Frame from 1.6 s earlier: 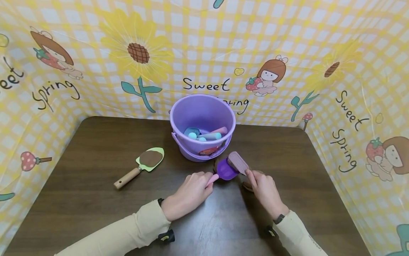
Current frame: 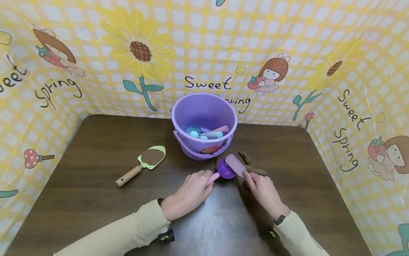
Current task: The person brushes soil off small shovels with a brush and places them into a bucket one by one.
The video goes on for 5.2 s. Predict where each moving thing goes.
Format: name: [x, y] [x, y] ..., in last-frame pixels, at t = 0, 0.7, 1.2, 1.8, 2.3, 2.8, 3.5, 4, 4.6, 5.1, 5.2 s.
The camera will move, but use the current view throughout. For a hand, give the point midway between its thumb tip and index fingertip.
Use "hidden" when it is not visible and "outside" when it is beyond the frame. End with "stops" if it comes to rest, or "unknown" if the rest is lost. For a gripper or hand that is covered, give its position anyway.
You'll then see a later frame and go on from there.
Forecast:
mauve brush: [239, 169] [243, 167] [253, 162] [240, 168] [242, 165] [240, 166] [244, 163] [241, 165] [243, 165] [239, 166] [244, 163]
right hand: [241, 178] [244, 177] [254, 175] [242, 180] [241, 176] [239, 178] [242, 176] [238, 179] [239, 180] [237, 179] [241, 177]

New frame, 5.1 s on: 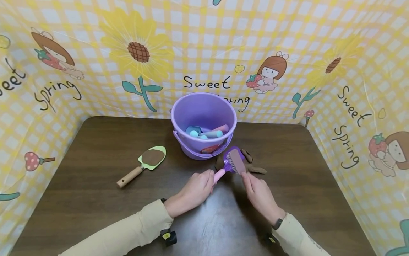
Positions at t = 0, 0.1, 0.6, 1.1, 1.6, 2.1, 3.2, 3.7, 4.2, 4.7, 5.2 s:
purple shovel with pink handle: [226, 169] [226, 169] [231, 170] [231, 164] [217, 149] [201, 125] [194, 131] [188, 130] stops
mauve brush: [239, 165] [244, 162] [258, 156] [259, 158] [260, 158] [260, 159] [258, 162] [254, 161] [251, 162] [249, 164] [247, 164]
left hand: [207, 177] [207, 178] [210, 178] [210, 168] [202, 151] [184, 131] [184, 124] [169, 125] [143, 159] [133, 174] [132, 175]
right hand: [237, 178] [241, 176] [254, 168] [256, 170] [257, 170] [257, 171] [255, 174] [251, 174] [248, 174] [245, 175] [244, 176]

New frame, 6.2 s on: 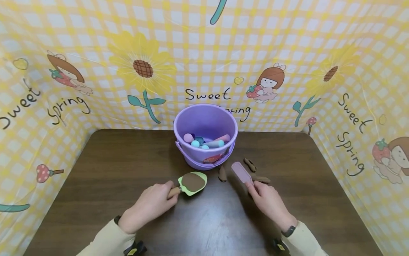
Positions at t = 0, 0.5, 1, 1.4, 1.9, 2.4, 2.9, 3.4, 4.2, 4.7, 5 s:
green shovel with wooden handle: [181, 188] [204, 189] [217, 184] [219, 182] [222, 180] [222, 180] [221, 181] [221, 181] stops
mauve brush: [244, 176] [241, 177] [240, 177] [231, 182] [236, 179] [236, 177] [237, 176] [239, 176] stops
flat patch of brown soil: [193, 182] [217, 184] [227, 181] [235, 174] [238, 172] [229, 177] [228, 176] [229, 176] [233, 177] stops
left hand: [168, 193] [189, 194] [202, 189] [208, 187] [212, 187] [212, 187] [210, 189] stops
right hand: [243, 188] [239, 190] [238, 190] [232, 194] [236, 192] [235, 190] [235, 189] [237, 190] [240, 188] stops

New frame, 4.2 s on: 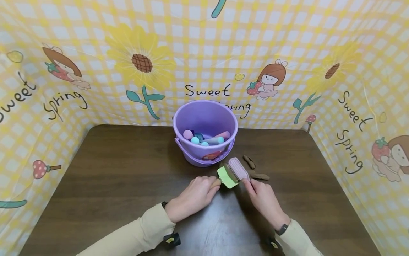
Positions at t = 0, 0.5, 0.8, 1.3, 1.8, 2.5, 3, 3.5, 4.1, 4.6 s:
mauve brush: [241, 172] [240, 172] [241, 171] [242, 170] [249, 166] [237, 173] [243, 170] [246, 168] [248, 168] [251, 166]
flat patch of brown soil: [233, 174] [232, 173] [233, 175] [235, 173] [243, 171] [254, 167] stops
right hand: [240, 186] [240, 186] [240, 185] [242, 185] [245, 181] [237, 187] [240, 185] [243, 183] [247, 182] [250, 182]

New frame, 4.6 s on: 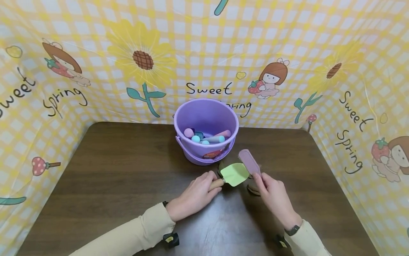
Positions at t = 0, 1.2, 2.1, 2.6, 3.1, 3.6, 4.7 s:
green shovel with wooden handle: [225, 180] [225, 177] [226, 175] [227, 177] [227, 179] [229, 179] [207, 136]
mauve brush: [252, 165] [247, 167] [239, 175] [238, 175] [240, 170] [257, 158] [255, 165]
left hand: [212, 184] [211, 183] [211, 181] [212, 182] [212, 183] [213, 184] [194, 133]
right hand: [251, 181] [244, 181] [239, 188] [237, 188] [241, 184] [254, 172] [254, 179]

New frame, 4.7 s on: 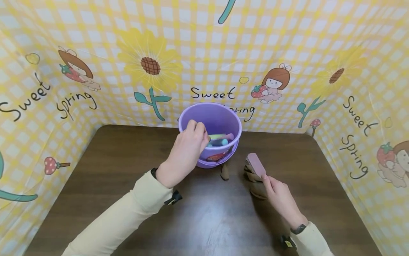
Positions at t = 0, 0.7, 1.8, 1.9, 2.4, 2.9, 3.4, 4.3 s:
mauve brush: [258, 168] [258, 170] [248, 179] [246, 184] [245, 192] [244, 199] stops
left hand: [198, 135] [205, 139] [198, 154] [196, 159] [186, 175] [181, 181] [179, 183] [176, 184]
right hand: [257, 181] [257, 183] [247, 191] [245, 193] [243, 205] [241, 211] [238, 211] [242, 210]

